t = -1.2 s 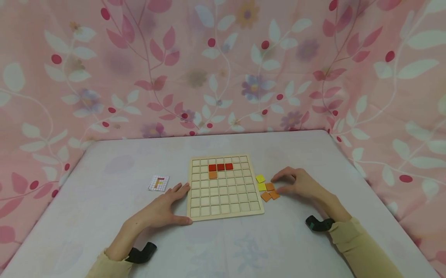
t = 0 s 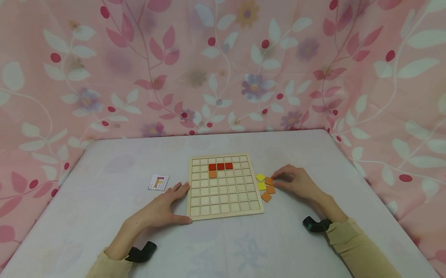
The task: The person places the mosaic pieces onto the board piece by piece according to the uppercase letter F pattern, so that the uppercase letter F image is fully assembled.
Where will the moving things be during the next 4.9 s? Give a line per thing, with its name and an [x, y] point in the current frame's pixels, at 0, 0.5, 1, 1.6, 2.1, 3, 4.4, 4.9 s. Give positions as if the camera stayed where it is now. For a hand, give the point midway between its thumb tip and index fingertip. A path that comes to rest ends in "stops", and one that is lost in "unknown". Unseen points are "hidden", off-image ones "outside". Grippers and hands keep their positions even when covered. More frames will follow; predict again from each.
orange square tile: [269, 181] [269, 181] [270, 179] [274, 175] [255, 171] [225, 171] [214, 181] [214, 182]
right hand: [272, 182] [272, 182] [273, 180] [276, 176] [258, 172] [227, 171] [215, 180] [214, 182]

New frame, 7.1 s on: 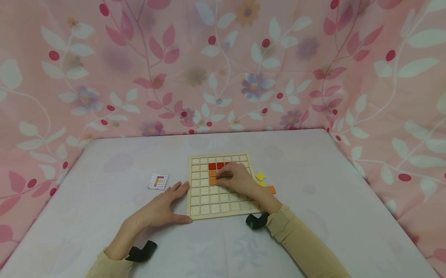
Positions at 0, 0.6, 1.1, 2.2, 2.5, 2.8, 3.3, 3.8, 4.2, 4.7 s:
orange square tile: [272, 189] [272, 189] [272, 189] [272, 189] [271, 190] [270, 189] [269, 186] [270, 186] [269, 184] [265, 177]
right hand: [215, 181] [243, 169] [267, 172] [271, 183] [271, 186] [272, 187] [271, 187] [271, 186] [271, 185] [267, 177]

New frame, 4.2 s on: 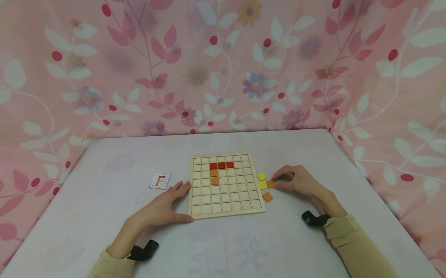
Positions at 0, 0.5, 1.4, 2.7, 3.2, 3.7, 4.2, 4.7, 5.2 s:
orange square tile: [270, 184] [267, 176] [234, 184] [215, 189] stops
right hand: [273, 185] [269, 177] [234, 185] [215, 190] [215, 190] [215, 190] [229, 184] [258, 187] [269, 196]

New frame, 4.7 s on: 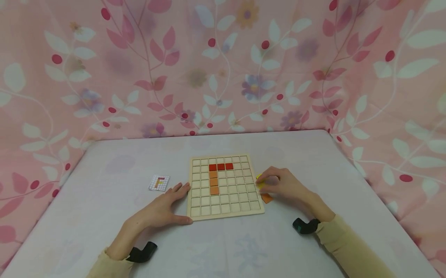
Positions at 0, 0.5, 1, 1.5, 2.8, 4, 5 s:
orange square tile: [267, 198] [266, 198] [266, 196] [265, 191] [250, 188] [218, 195] [215, 199]
right hand: [257, 188] [268, 197] [267, 196] [266, 192] [251, 189] [218, 197] [214, 200]

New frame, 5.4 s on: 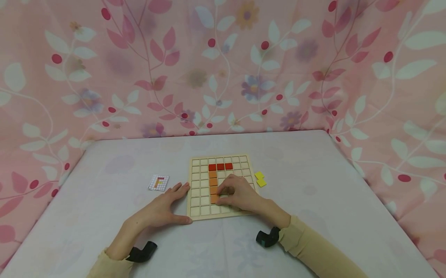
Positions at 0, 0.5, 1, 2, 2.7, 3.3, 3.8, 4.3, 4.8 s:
yellow square tile: [259, 176] [259, 176] [259, 176] [259, 176] [259, 174] [259, 173] [258, 172] [246, 175] [233, 175]
right hand: [214, 201] [214, 201] [217, 196] [260, 171] [262, 175] [261, 174] [260, 173] [248, 175] [235, 175]

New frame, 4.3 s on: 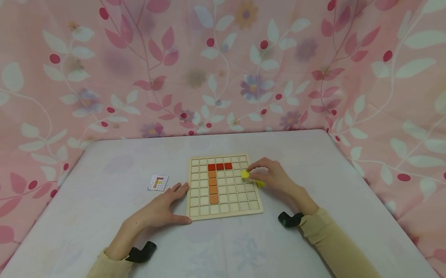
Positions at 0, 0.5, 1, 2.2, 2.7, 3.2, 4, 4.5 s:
yellow square tile: [245, 175] [232, 175] [224, 176] [221, 181] stops
right hand: [247, 175] [234, 175] [226, 177] [222, 182] [225, 179] [248, 176] [261, 183] [261, 183]

